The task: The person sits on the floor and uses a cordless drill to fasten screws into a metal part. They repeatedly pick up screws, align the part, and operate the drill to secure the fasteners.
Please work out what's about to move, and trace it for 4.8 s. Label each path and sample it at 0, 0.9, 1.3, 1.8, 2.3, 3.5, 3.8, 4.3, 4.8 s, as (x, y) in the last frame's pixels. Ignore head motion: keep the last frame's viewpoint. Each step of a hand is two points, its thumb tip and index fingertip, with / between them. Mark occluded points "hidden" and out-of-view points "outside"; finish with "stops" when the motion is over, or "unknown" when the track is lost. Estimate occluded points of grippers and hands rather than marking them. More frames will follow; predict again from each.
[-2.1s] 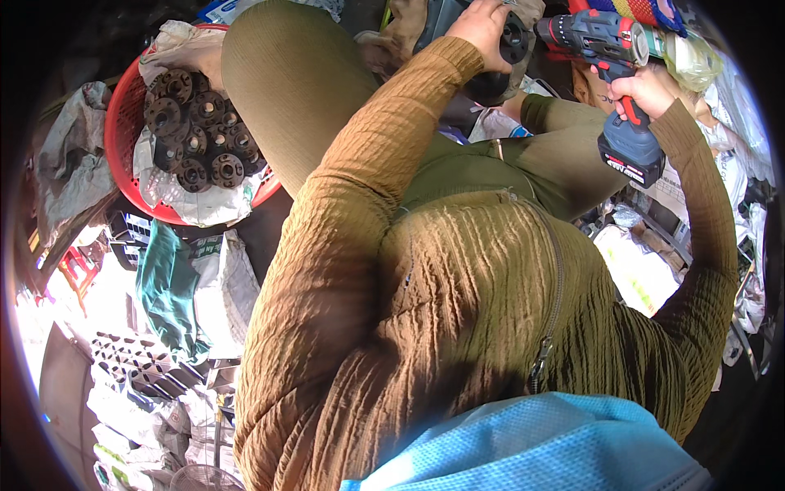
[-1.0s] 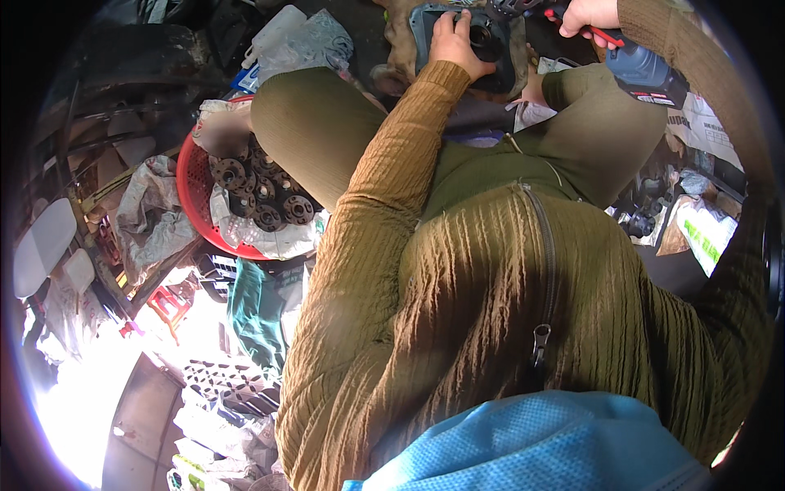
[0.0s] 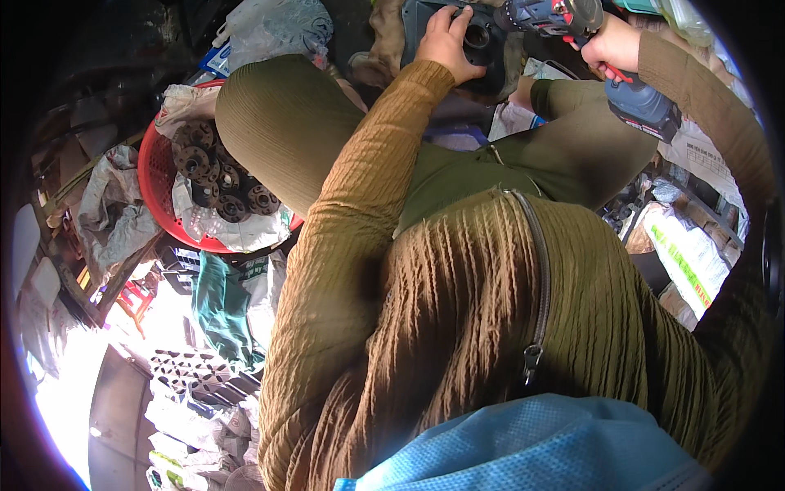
blue and red cordless drill: (579, 32) outside outside outside (618, 39) (573, 23) (563, 16) (554, 12) (552, 12)
left hand: (481, 67)/(467, 5) (485, 69)/(465, 7) outside outside outside (458, 72)/(444, 16) (478, 67)/(455, 10) (478, 59)/(457, 10) unknown
right hand: (578, 50)/(576, 41) (571, 23)/(566, 18) outside (592, 31)/(591, 32) (614, 80)/(604, 59) (586, 59)/(559, 31) (578, 48)/(549, 23) (576, 39)/(556, 23) (569, 35)/(553, 18)

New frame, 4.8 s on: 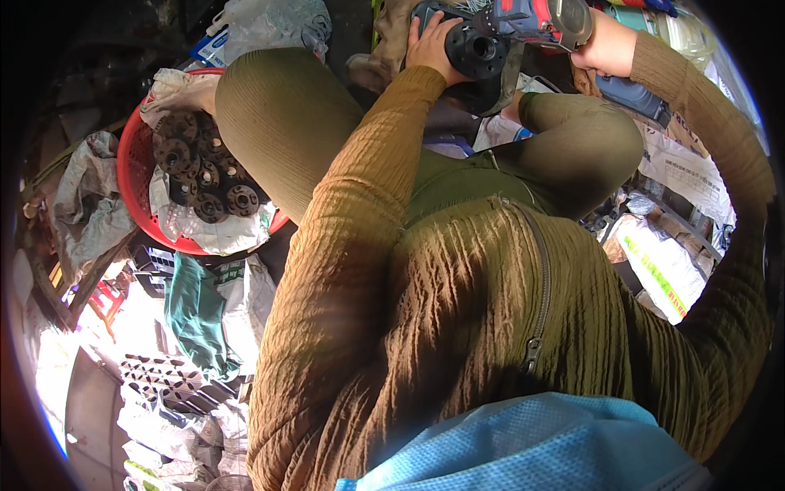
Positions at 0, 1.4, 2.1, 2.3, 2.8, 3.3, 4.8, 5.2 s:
blue and red cordless drill: (562, 34) outside (574, 2) (603, 28) (623, 62) (626, 73) (572, 80) (568, 73)
small silver screw: hidden hidden hidden outside (497, 2) (502, 18) hidden hidden
right hand: (575, 58)/(560, 41) (551, 21)/(550, 20) (578, 35)/(583, 42) (602, 64)/(601, 65) (617, 98)/(608, 83) (628, 113)/(621, 102) (582, 109)/(574, 85) (584, 107)/(571, 85)

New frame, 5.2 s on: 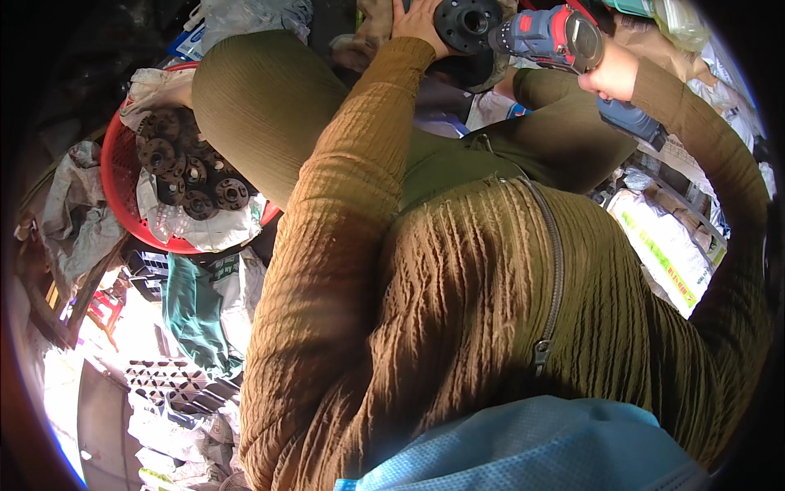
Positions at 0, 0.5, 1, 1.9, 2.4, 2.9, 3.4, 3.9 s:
blue and red cordless drill: (564, 47) (599, 28) outside (623, 26) (640, 43) (651, 51) (655, 57) (662, 56)
left hand: (471, 47)/outside (467, 54)/outside (413, 11)/outside outside outside outside outside outside
right hand: (582, 81)/(567, 59) (603, 66)/(593, 58) (536, 9)/(533, 9) (615, 58)/(592, 25) (635, 79)/(628, 71) (646, 91)/(631, 74) (643, 96)/(632, 76) (651, 98)/(645, 84)

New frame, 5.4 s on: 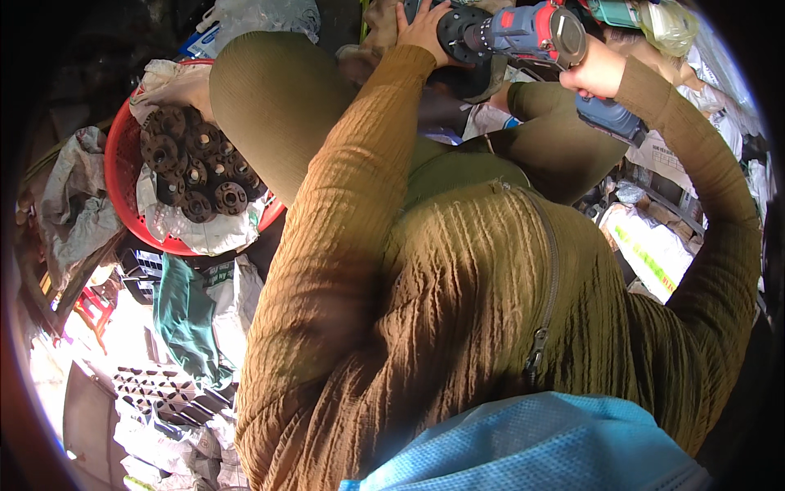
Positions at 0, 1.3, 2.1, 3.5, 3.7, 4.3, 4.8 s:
blue and red cordless drill: (552, 44) (567, 61) (523, 164) stops
black housing with attached round flange: (459, 42) (458, 36) (661, 116) hidden hidden hidden hidden
left hand: (469, 64)/(456, 6) (471, 60)/(457, 5) (603, 93)/(662, 59) (399, 29)/outside (411, 10)/outside outside (484, 9)/outside
right hand: (562, 78)/(544, 53) (583, 109)/(566, 92) (630, 121)/(627, 95) (565, 7)/outside outside outside (544, 26)/(530, 17)

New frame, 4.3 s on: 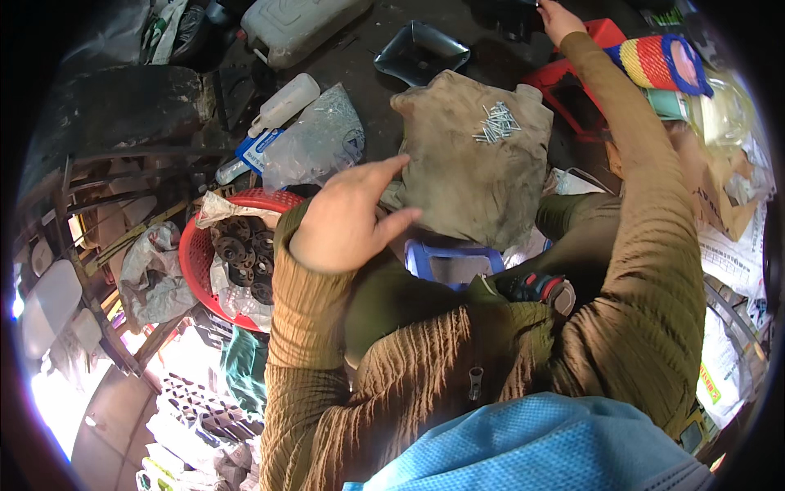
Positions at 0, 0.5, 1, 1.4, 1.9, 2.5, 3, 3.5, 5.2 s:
black square plastic housing: (509, 15) (492, 169) (478, 194) (477, 194) (477, 194) (480, 195) (486, 204) (482, 212) (482, 212)
round flange disc with holes: hidden hidden hidden hidden hidden hidden (168, 277) (542, 217) (492, 211)
left hand: (410, 212)/(403, 158) (495, 193)/(477, 134) (470, 202)/(474, 168) (485, 181)/(481, 132) (287, 262)/(280, 257) (296, 238)/(275, 231) (157, 307)/(147, 238) (480, 142)/(500, 134) (438, 177)/(424, 134)
right hand: (538, 6)/outside (568, 185)/(555, 172) (554, 178)/(563, 156) (551, 181)/(557, 156) (541, 193)/(539, 167) (501, 197)/(504, 178) (501, 187)/(501, 165) (534, 175)/(510, 159) (500, 183)/(496, 159)

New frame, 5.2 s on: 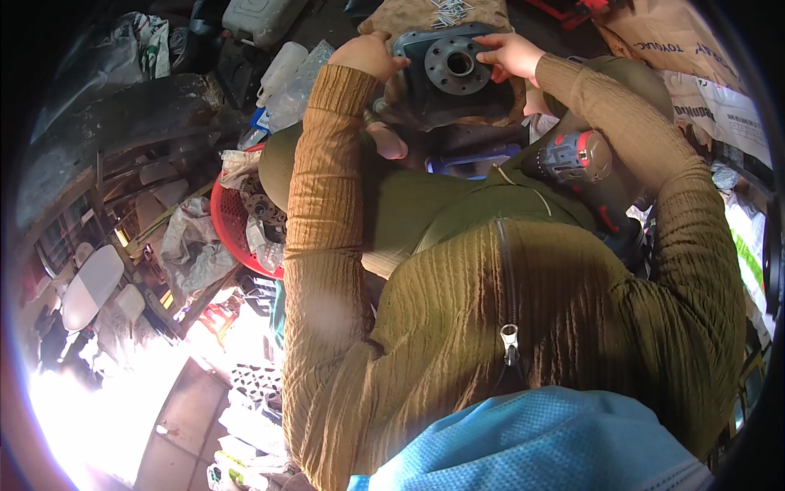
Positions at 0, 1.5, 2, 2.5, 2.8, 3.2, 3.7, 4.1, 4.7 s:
blue and red cordless drill: (579, 167) (584, 172) (645, 185) (674, 188) (654, 179) (656, 179) (657, 177) (646, 156) (574, 27)
small silver screw: hidden hidden hidden hidden (494, 40) (490, 41) (483, 35) (467, 34) hidden
left hand: (405, 60)/(384, 34) (440, 12)/(442, 6) (434, 3)/outside outside (460, 23)/(483, 29) (463, 29)/(489, 41) (457, 28)/(484, 36) (442, 28)/(477, 36) (491, 86)/(442, 25)
right hand: (474, 56)/(467, 41) (604, 236)/(611, 188) (634, 244)/(631, 195) (638, 219)/(641, 181) (618, 208)/(624, 187) (621, 208)/(623, 186) (616, 204)/(620, 178) (616, 190)/(618, 171) (589, 60)/(569, 33)

